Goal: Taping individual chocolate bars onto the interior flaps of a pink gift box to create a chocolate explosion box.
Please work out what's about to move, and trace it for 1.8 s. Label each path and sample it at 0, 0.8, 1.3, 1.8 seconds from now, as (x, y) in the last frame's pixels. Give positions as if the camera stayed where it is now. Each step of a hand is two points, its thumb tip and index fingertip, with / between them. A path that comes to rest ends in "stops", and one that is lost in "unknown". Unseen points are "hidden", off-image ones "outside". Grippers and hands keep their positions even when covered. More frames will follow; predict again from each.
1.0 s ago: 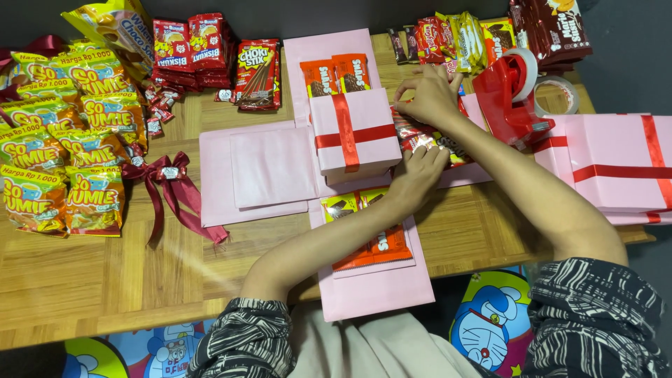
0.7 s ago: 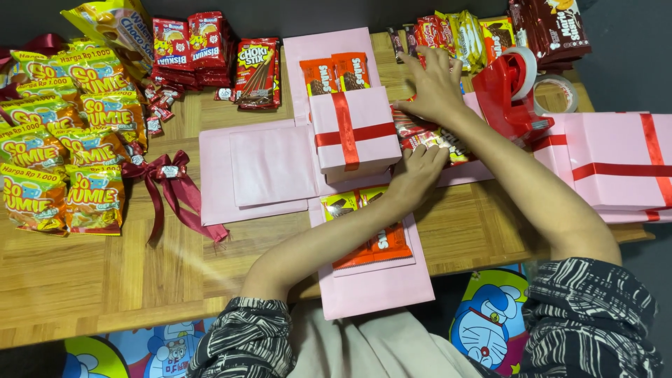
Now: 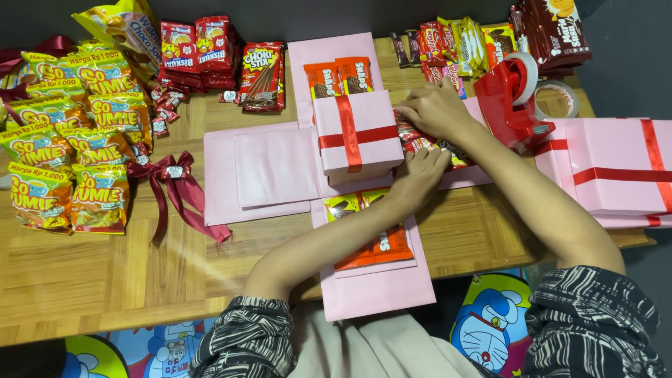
left hand: (438, 170)/(442, 166) (438, 169)/(448, 158) (453, 177)/(450, 167) (421, 180)/(428, 171)
right hand: (398, 109)/(402, 110) (450, 123)/(446, 105) (440, 131)/(435, 116) (403, 151)/(403, 123)

